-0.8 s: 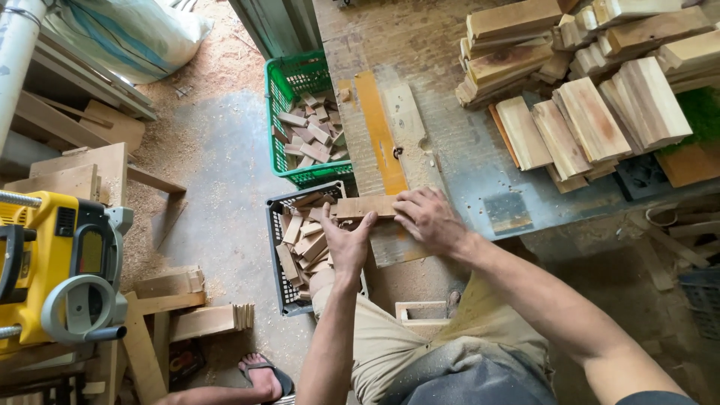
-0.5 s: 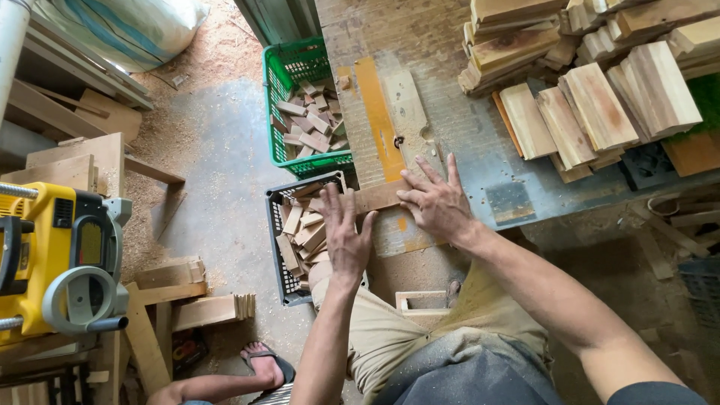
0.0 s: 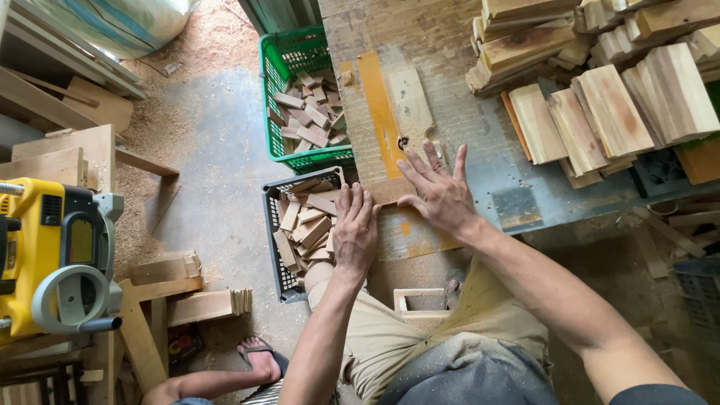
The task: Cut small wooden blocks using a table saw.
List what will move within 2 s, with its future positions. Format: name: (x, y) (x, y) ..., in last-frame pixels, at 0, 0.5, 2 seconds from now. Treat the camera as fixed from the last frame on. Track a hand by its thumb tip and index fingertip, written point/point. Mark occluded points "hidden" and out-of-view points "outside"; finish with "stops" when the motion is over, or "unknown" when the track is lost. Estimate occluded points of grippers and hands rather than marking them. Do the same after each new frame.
small brown wooden slat: (388, 192) (379, 143) (384, 177)
left hand: (379, 207)/(370, 192) (372, 158)/(362, 144) (383, 173)/(387, 177)
right hand: (394, 200)/(398, 163) (387, 152)/(390, 121) (403, 150)/(391, 139)

